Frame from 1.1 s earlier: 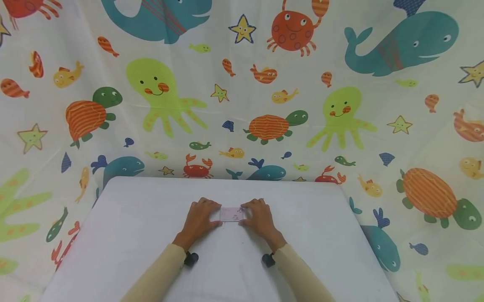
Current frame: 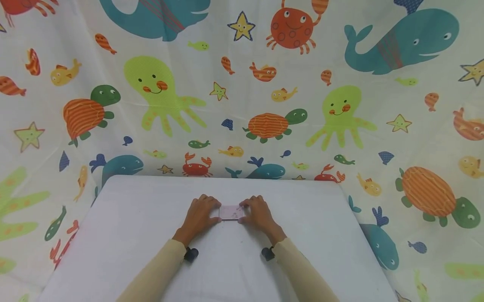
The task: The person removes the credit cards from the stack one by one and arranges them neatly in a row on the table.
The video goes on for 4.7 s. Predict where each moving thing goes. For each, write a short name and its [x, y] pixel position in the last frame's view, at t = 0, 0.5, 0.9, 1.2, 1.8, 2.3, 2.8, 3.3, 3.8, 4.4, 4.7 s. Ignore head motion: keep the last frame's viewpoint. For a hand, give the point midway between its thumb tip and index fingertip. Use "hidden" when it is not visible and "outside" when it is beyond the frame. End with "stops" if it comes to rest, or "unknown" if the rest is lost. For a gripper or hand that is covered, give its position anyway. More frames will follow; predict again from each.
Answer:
pale pink card: [231, 212] [230, 210] [227, 211] [222, 213] [214, 219] [206, 224] [199, 226] [192, 229] [184, 232] [175, 234] [170, 237]
left hand: [217, 213] [216, 210] [212, 212] [207, 215] [199, 220] [191, 226] [182, 228] [175, 231] [167, 234] [158, 237] [154, 240]
right hand: [235, 213] [234, 210] [231, 211] [227, 214] [218, 219] [212, 223] [203, 225] [196, 229] [188, 232] [179, 234] [174, 236]

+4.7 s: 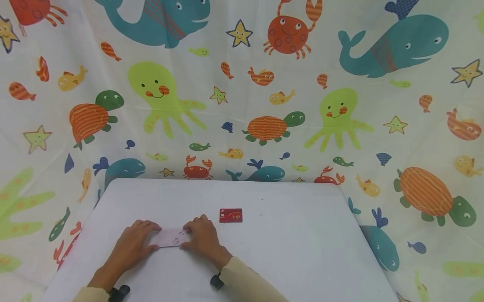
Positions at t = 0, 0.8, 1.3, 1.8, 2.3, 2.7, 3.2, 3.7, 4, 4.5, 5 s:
left hand: [155, 241] [149, 244] [149, 244] [152, 241] [161, 234] [170, 230] [184, 225] [196, 223] [204, 222] [210, 220] [214, 216]
right hand: [175, 237] [168, 240] [168, 240] [170, 238] [180, 232] [193, 226] [209, 221] [221, 219] [226, 219] [232, 217] [235, 214]

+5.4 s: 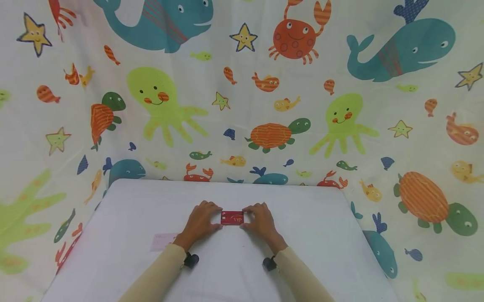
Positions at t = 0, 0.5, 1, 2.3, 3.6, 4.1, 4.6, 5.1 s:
red VIP card: [232, 218] [229, 214] [228, 222] [225, 241] [211, 253] [204, 256] [198, 260] [194, 264]
left hand: [218, 219] [218, 216] [217, 221] [212, 239] [195, 252] [188, 256] [182, 261] [178, 266]
right hand: [237, 218] [235, 216] [234, 220] [231, 237] [216, 250] [209, 254] [205, 259] [200, 263]

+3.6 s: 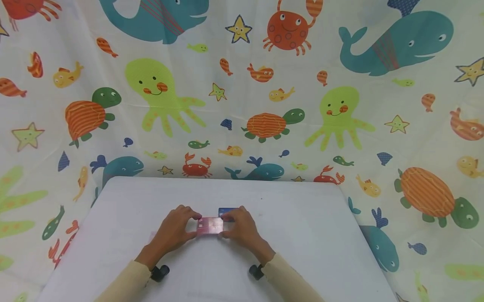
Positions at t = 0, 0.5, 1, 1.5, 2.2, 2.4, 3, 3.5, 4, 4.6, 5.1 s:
red VIP card: [210, 226] [204, 229] [199, 233] [196, 237] stops
left hand: [196, 228] [190, 231] [184, 236] [180, 240] [180, 241] [181, 241] [181, 240] [184, 236] [191, 229] [198, 223] [202, 219]
right hand: [215, 226] [209, 230] [205, 234] [201, 238] [200, 239] [200, 239] [199, 238] [201, 233] [208, 228] [216, 224] [222, 220]

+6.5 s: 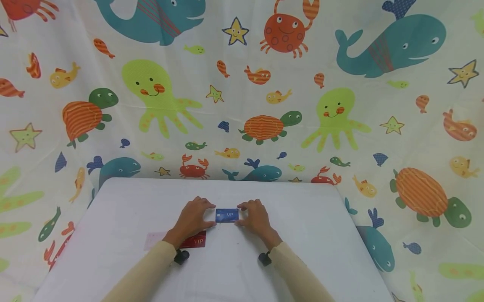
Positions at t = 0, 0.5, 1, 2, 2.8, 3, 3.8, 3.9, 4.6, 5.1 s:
blue VIP card: [227, 216] [227, 215] [227, 215] [227, 213] [226, 215] [225, 217] [225, 220] [225, 221] [224, 229] [224, 234]
left hand: [212, 216] [214, 217] [215, 217] [215, 215] [214, 217] [213, 219] [213, 222] [213, 223] [213, 230] [212, 236]
right hand: [232, 215] [231, 215] [231, 216] [231, 213] [228, 217] [227, 218] [228, 221] [228, 223] [227, 230] [226, 235]

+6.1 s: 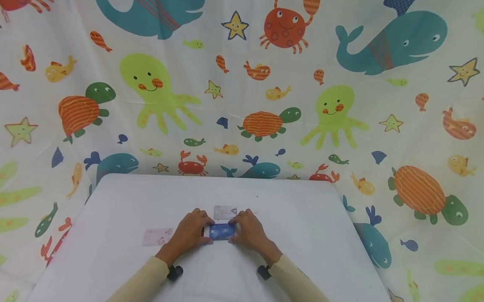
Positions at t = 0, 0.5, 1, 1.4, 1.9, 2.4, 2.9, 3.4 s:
left hand: [210, 233] [210, 233] [210, 233] [210, 225] [212, 216] stops
right hand: [224, 232] [224, 232] [224, 231] [226, 223] [228, 215] stops

